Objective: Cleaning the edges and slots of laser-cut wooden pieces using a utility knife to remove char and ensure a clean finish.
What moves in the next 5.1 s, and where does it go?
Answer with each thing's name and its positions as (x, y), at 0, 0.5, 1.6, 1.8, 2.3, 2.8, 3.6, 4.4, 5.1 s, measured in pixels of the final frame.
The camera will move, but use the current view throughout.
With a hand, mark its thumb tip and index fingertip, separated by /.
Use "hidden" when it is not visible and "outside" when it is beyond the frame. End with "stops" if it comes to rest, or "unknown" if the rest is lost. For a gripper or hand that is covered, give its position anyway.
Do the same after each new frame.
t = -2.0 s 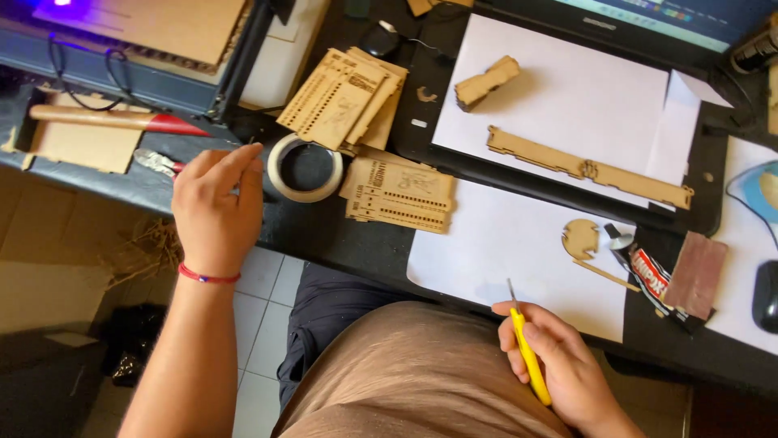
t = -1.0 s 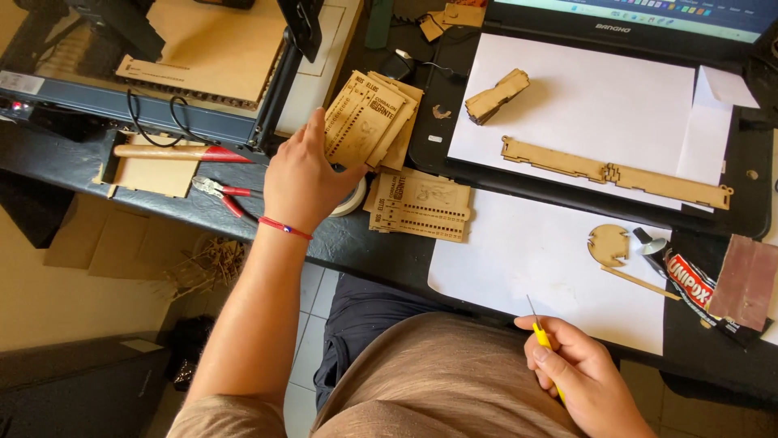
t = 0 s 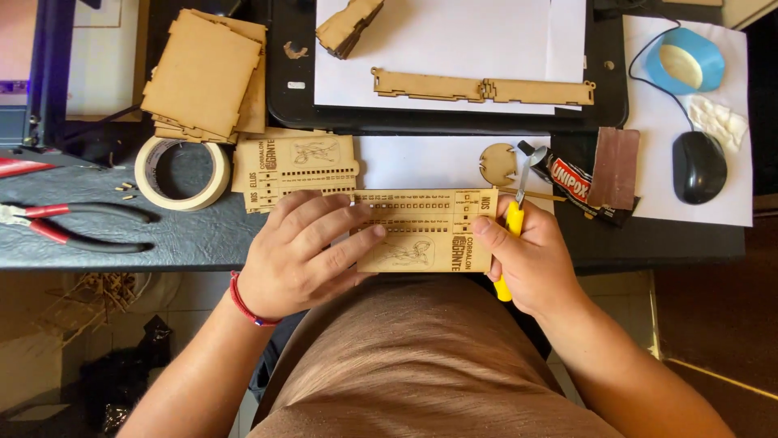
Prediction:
yellow utility knife: (512, 231) (511, 233) (535, 216) (539, 223) (500, 233) (494, 204) (475, 219) (468, 211) hidden
engraved wooden panel with rows of square holes: (413, 231) (414, 231) (414, 217) (396, 186) (395, 213) (411, 223) stops
left hand: (379, 271)/(378, 229) (374, 268)/(389, 250) (396, 248)/(393, 212) (375, 192)/(377, 180) (429, 243)/(425, 231) (371, 230)/(370, 232) (370, 225)/(366, 232) (368, 226)/(362, 234) (369, 226)/(352, 238)
right hand: (477, 221)/(491, 236) (482, 223)/(478, 228) (529, 239)/(518, 194) (529, 239)/(519, 200) (470, 230)/(466, 227) (477, 208)/(471, 194) (487, 221)/(465, 203) (494, 222)/(469, 204) (491, 223)/(463, 201)

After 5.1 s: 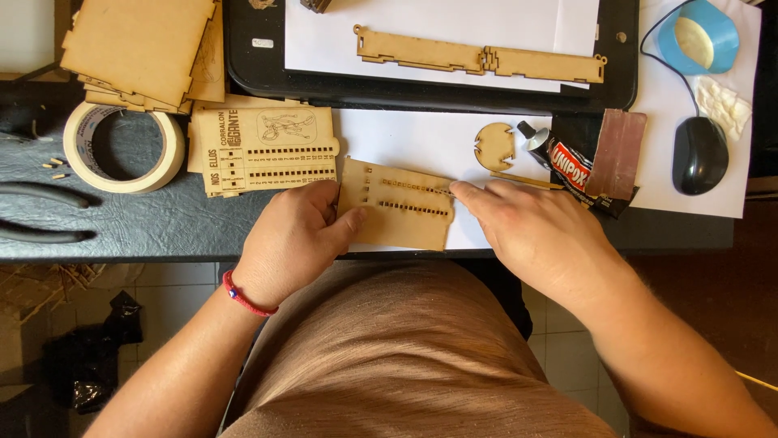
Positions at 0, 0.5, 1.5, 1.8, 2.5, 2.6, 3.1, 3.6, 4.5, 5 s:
yellow utility knife: hidden hidden (461, 197) (483, 239) (472, 262) (474, 264) (468, 257) (468, 255) (473, 252) (483, 251)
left hand: (352, 213)/(333, 226) (359, 215)/(319, 227) (359, 215)/(317, 228) (350, 215)/(339, 229) (351, 213)/(332, 230) stops
right hand: (488, 213)/(458, 187) (487, 217)/(450, 183) (484, 212)/(453, 175) (475, 220)/(470, 199) (440, 232)/(435, 210) (438, 231)/(436, 210) (436, 227)/(436, 205) (435, 227)/(434, 206) (437, 226)/(434, 204) (445, 225)/(444, 203)

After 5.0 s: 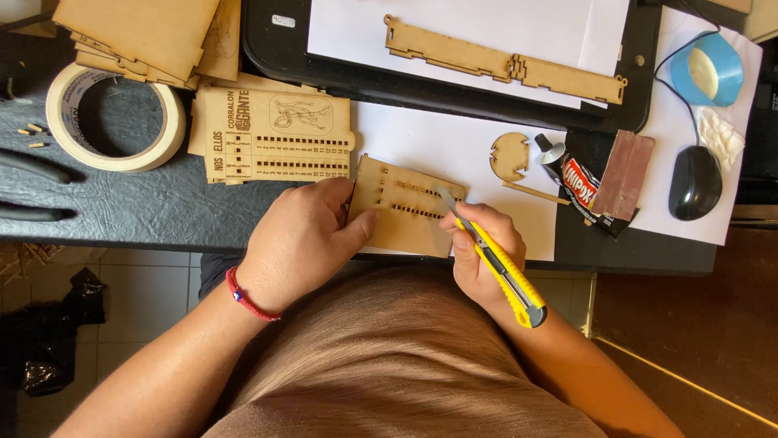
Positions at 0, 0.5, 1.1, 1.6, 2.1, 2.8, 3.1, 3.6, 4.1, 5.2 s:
yellow utility knife: (497, 263) (485, 261) (489, 262) (479, 260) (474, 261) (484, 261) (478, 262) (483, 263) (468, 262) (469, 263)
right hand: (460, 234)/(461, 210) (446, 229)/(446, 207) (449, 230)/(449, 207) (442, 227)/(441, 205) (439, 228)/(438, 206) (445, 228)/(442, 206) (443, 230)/(441, 207) (445, 230)/(443, 207) (433, 232)/(432, 209) (433, 232)/(430, 207)

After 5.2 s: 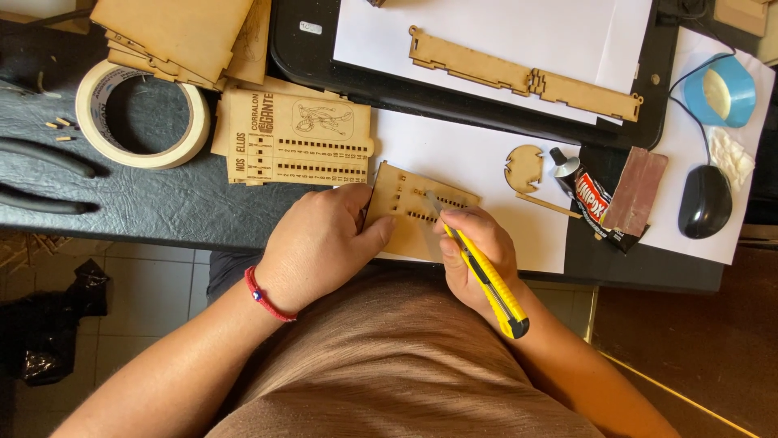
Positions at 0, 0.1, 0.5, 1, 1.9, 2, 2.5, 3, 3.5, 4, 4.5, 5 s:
yellow utility knife: (483, 271) (480, 270) (472, 270) (487, 268) (468, 266) (465, 269) (480, 265) (476, 263) (481, 258) (481, 250) (464, 262) (471, 256)
right hand: (447, 239)/(446, 214) (444, 240)/(443, 215) (438, 238)/(436, 214) (452, 236)/(451, 211) (431, 240)/(428, 212) (429, 241)/(426, 212) (445, 236)/(441, 209) (441, 236)/(437, 209) (444, 233)/(438, 207) (439, 227)/(436, 200) (422, 232)/(419, 208) (432, 226)/(428, 200)

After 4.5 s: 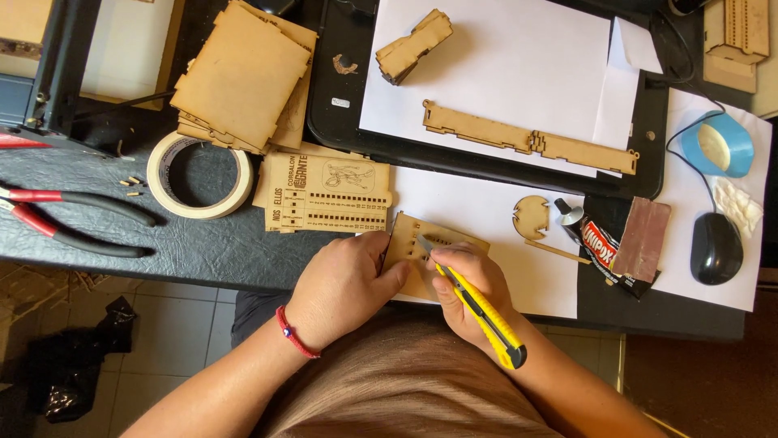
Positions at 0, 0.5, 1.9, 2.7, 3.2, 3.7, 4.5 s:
yellow utility knife: (477, 307) (483, 301) (483, 309) (585, 302) (574, 305) (575, 309) (590, 301)
engraved wooden panel with rows of square holes: (434, 260) (436, 262) (436, 262) (485, 253) (487, 253) (490, 252) (501, 250)
right hand: (437, 278)/(433, 256) (446, 272)/(441, 248) (453, 272)/(449, 255) (550, 256)/(563, 255) (544, 260)/(553, 260) (548, 261)/(558, 263) (561, 257)/(576, 259)

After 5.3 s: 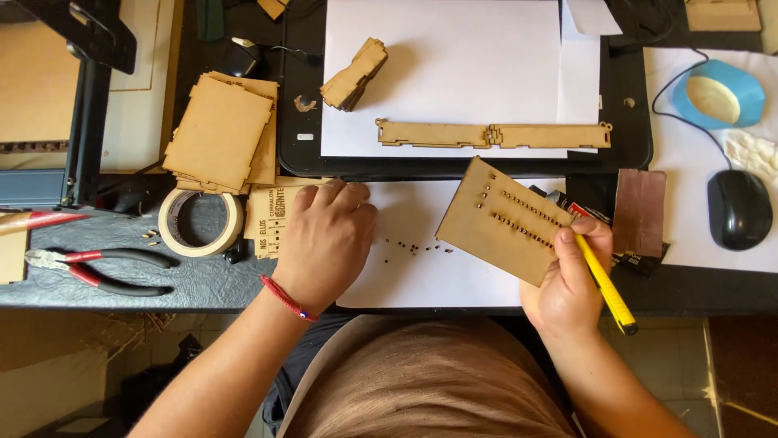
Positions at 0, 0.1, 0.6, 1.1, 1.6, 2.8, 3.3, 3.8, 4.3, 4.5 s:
left hand: (368, 222)/(366, 220) (372, 223)/(370, 222) (387, 260)/(384, 250) (396, 264)/(399, 250) (406, 252)/(414, 239) (456, 282)/(443, 257) (432, 273)/(423, 248) (436, 258)/(432, 251) (438, 248)/(437, 242) (447, 259)/(451, 252)

